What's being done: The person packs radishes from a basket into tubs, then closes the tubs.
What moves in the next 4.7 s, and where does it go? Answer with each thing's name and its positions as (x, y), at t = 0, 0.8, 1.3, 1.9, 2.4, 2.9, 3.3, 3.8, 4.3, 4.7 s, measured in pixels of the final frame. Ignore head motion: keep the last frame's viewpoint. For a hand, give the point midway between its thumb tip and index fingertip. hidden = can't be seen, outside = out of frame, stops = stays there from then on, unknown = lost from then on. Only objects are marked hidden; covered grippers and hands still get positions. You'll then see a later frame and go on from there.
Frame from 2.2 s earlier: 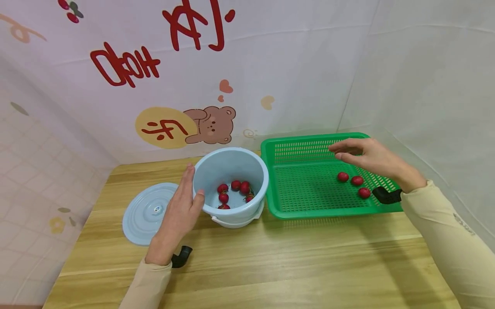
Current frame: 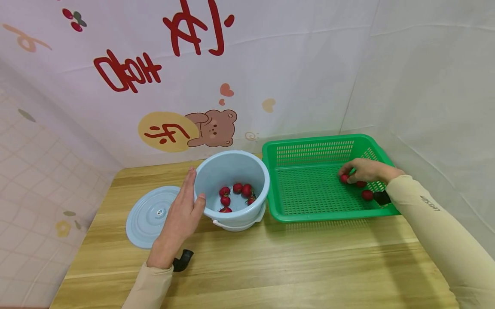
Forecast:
red radish: (344, 179) (339, 166) (339, 163) (337, 164) (332, 167) (319, 168) (302, 169) (276, 172) (257, 176) (245, 182)
right hand: (345, 179) (340, 168) (341, 163) (339, 165) (334, 167) (322, 169) (305, 170) (279, 174) (259, 179) (246, 185)

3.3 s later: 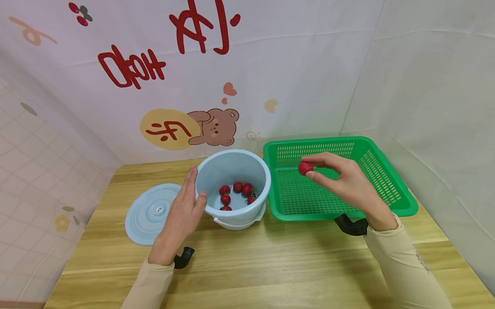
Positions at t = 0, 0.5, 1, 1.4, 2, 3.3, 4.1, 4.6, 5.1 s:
red radish: (306, 168) (281, 171) (261, 174) (249, 180) (244, 183) hidden hidden hidden hidden
right hand: (307, 170) (282, 174) (262, 178) (249, 184) (243, 186) (301, 187) (345, 181) (351, 182) (351, 183)

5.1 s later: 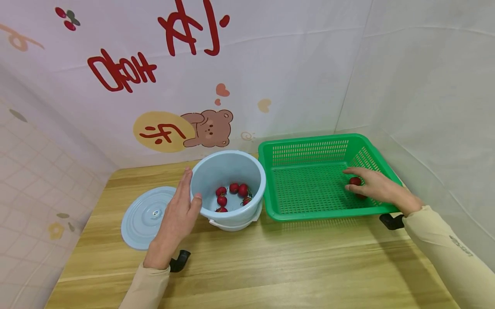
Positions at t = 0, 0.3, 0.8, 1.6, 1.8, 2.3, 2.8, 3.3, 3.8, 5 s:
red radish: (355, 181) (355, 181) (349, 192) (349, 190) (348, 190) (348, 188) (350, 177) (354, 177) (356, 177) (322, 180)
right hand: (346, 181) (344, 182) (342, 178) (344, 191) (346, 193) (348, 190) (350, 178) (355, 178) (358, 179) (325, 183)

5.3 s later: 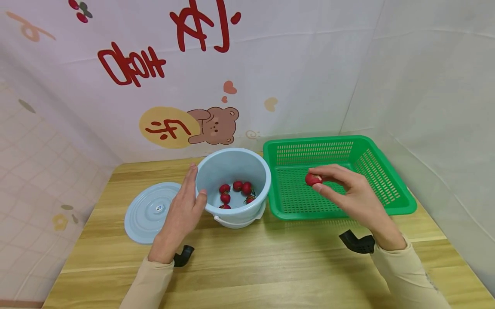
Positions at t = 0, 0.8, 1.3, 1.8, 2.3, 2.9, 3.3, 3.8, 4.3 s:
red radish: (313, 179) (277, 179) (259, 180) (247, 184) (243, 185) hidden hidden hidden hidden
right hand: (315, 182) (276, 182) (257, 183) (244, 187) (239, 189) (252, 189) (278, 192) (316, 188) (341, 184)

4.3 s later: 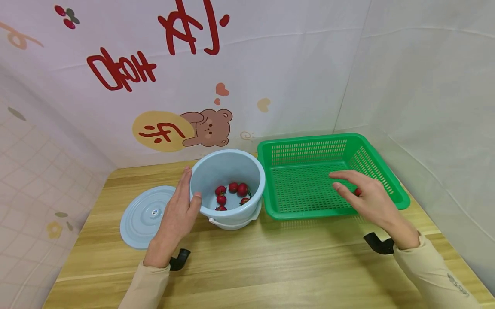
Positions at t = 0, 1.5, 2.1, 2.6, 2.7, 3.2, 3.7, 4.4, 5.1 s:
red radish: hidden (353, 192) (344, 193) (344, 193) (344, 193) (344, 193) (344, 194) (346, 186) (343, 177)
right hand: (334, 183) (346, 180) (345, 180) (344, 182) (343, 183) (340, 191) (343, 197) (346, 187) (344, 178)

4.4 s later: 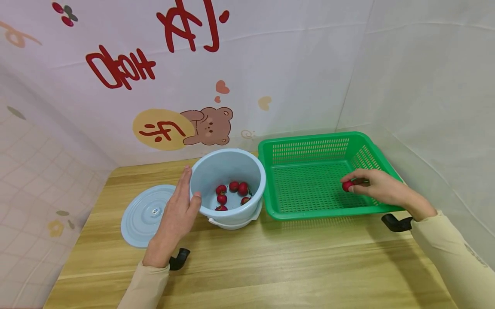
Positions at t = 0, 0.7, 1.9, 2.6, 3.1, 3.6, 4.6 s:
red radish: (348, 185) (345, 176) (284, 173) (248, 180) (239, 183) (235, 185) (228, 204)
right hand: (348, 186) (346, 178) (286, 174) (247, 183) (237, 186) (231, 186) (231, 181)

